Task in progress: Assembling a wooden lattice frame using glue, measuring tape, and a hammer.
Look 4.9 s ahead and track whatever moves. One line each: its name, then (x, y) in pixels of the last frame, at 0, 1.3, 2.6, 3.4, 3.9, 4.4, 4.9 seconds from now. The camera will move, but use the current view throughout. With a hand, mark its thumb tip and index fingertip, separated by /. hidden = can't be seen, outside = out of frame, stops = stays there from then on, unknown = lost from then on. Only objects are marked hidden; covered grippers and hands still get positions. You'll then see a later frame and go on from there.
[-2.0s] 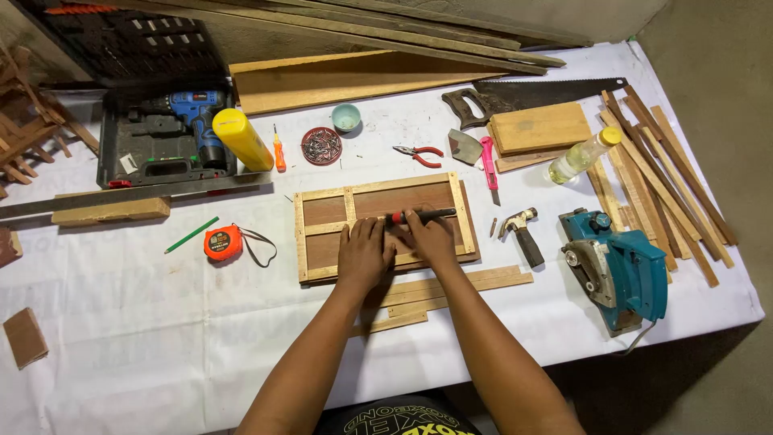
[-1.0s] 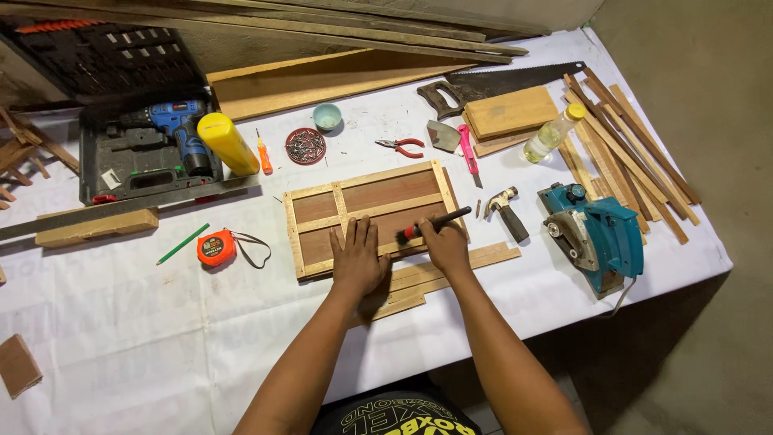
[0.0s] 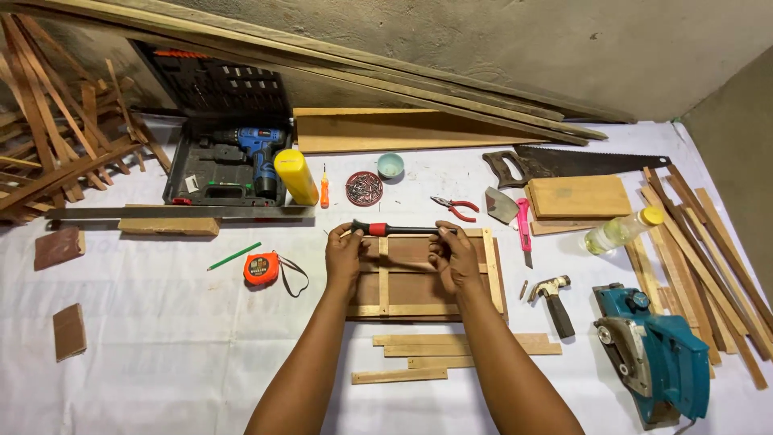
black brush with red collar: (399, 230) (444, 175) (447, 167) stops
short wooden strip: (399, 376) (399, 376) (399, 376) (406, 357) (405, 345) (434, 265) (439, 266)
left hand: (359, 232)/(353, 227) (419, 172)/(413, 161) (442, 273)/(447, 264) (408, 366)/(405, 354) (401, 353)/(402, 345) (431, 276)/(434, 262) (436, 278)/(438, 264)
right hand: (444, 230)/(439, 224) (474, 176)/(476, 166) (495, 292)/(499, 269) (416, 372)/(419, 361) (414, 361)/(419, 343) (431, 287)/(445, 281) (436, 287)/(450, 279)

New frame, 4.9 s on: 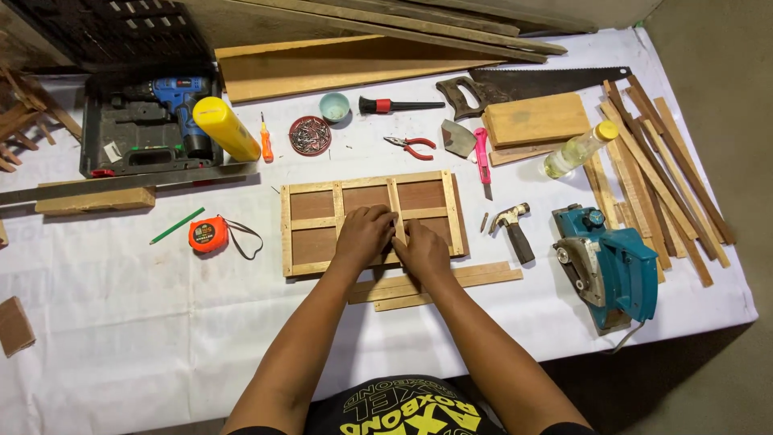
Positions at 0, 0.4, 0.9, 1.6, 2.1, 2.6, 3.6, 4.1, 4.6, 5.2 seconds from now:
left hand: (393, 230)/(394, 216) (393, 229)/(394, 214) (393, 229)/(394, 214) (393, 227)/(394, 211) (393, 228)/(394, 212) (393, 229)/(394, 213) (398, 256)/(399, 243) (436, 259)/(434, 246) (475, 242)/(472, 231) (493, 241)/(491, 229)
right hand: (394, 240)/(408, 229) (392, 238)/(404, 215) (397, 237)/(405, 218) (396, 235)/(405, 216) (397, 237)/(405, 216) (398, 239)/(405, 220) (403, 248)/(406, 239) (441, 256)/(442, 246) (503, 235)/(503, 224) (514, 242)/(516, 232)

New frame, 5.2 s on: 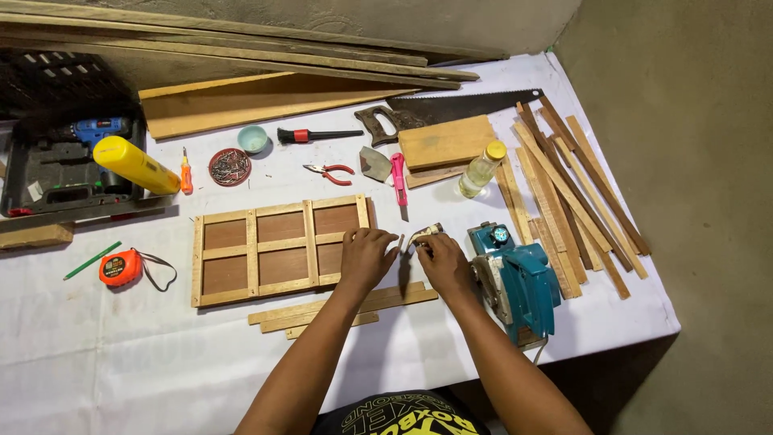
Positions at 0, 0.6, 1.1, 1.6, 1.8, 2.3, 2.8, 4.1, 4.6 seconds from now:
orange tape measure: (121, 268) (121, 268) (121, 268) (121, 268) (121, 268) (121, 268) (117, 263) (338, 194) (356, 190)
left hand: (397, 249)/(395, 238) (375, 251)/(370, 241) (263, 259)/(261, 249) (237, 251)/(234, 240) (222, 224)/(218, 213) (137, 214)/(129, 202) (91, 259)/(84, 250) (248, 203)/(247, 207) (298, 197)/(297, 201)
right hand: (418, 249)/(420, 240) (387, 249)/(386, 239) (282, 253)/(285, 243) (248, 253)/(250, 243) (237, 228)/(239, 219) (147, 219)/(145, 209) (84, 281)/(78, 242) (316, 201)/(319, 193) (336, 198)/(338, 189)

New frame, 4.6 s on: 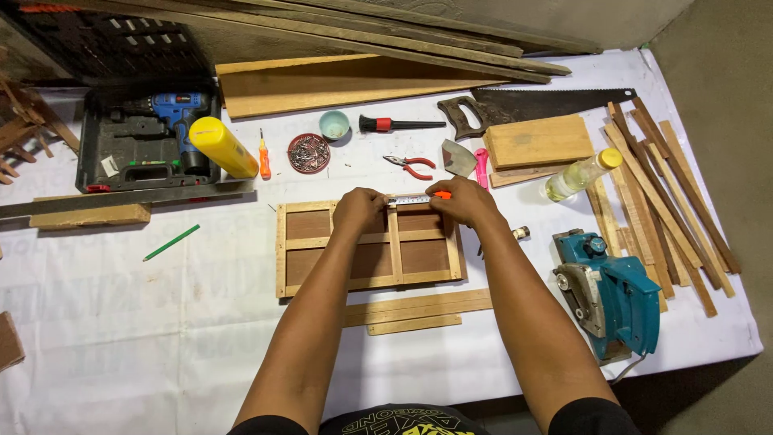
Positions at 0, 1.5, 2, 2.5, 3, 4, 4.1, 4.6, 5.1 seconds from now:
orange tape measure: (442, 195) (425, 191) (411, 193) (411, 194) (408, 193) hidden hidden (204, 272) (204, 272)
left hand: (387, 199)/(383, 201) (343, 195)/(341, 199) (328, 200)/(326, 200) (328, 199)/(327, 201) (326, 196)/(325, 200) (188, 263)/(191, 253) (185, 263)/(189, 254) (319, 236)/(316, 218) (391, 255)/(381, 235)
right hand: (433, 205)/(431, 194) (417, 201)/(414, 189) (399, 202)/(398, 191) (400, 203)/(399, 191) (396, 202)/(396, 188) (178, 281)/(165, 257) (185, 284)/(172, 259) (321, 251)/(320, 225) (394, 248)/(396, 229)

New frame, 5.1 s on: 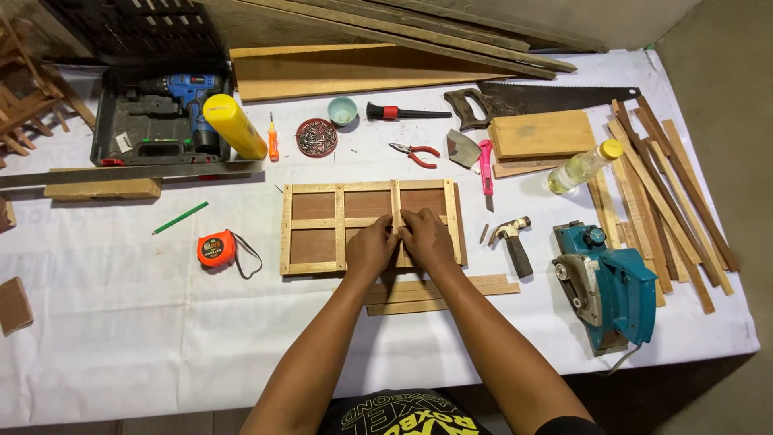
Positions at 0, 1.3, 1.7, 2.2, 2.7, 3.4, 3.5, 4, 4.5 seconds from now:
small metal nail: hidden hidden hidden hidden hidden (349, 146) (370, 156) (398, 177) (396, 177)
left hand: (398, 235)/(388, 217) (398, 227)/(387, 209) (327, 172)/(319, 162) (298, 137)/(298, 130) (296, 131)/(294, 125) (349, 147)/(345, 147) (369, 158)/(364, 157) (400, 199)/(390, 174) (401, 200)/(392, 175)
right hand: (401, 229)/(404, 211) (402, 217)/(405, 202) (338, 170)/(340, 158) (304, 135)/(304, 126) (304, 130)/(308, 126) (353, 147)/(354, 146) (373, 157)/(376, 156) (402, 176)/(404, 173) (396, 174)/(400, 172)

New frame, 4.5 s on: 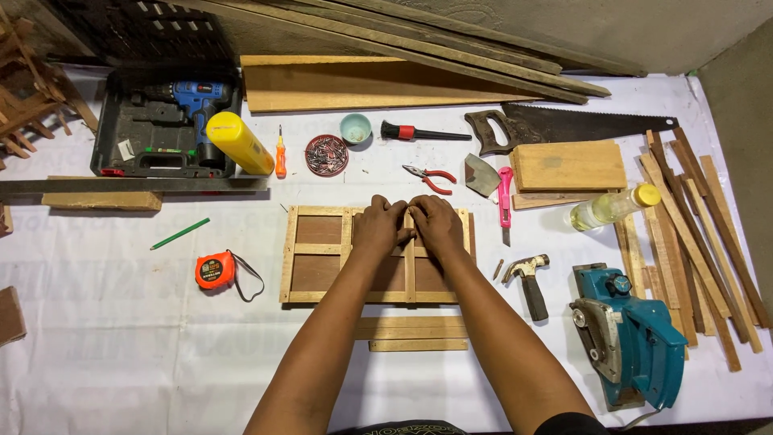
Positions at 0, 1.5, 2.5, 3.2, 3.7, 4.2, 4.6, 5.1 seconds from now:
claw hammer with black grip: (531, 286) (531, 286) (516, 274) (512, 251) (445, 218) stops
left hand: (412, 234)/(405, 206) (408, 233)/(405, 206) (523, 289)/(527, 266) (530, 259)/(533, 242) (416, 241)/(400, 213) (421, 241)/(406, 211) stops
right hand: (410, 208)/(414, 204) (410, 212)/(416, 208) (538, 284)/(545, 275) (517, 276)/(539, 247) (443, 234)/(446, 227) (438, 232)/(447, 219) (438, 231)/(446, 223) (436, 233)/(446, 227)

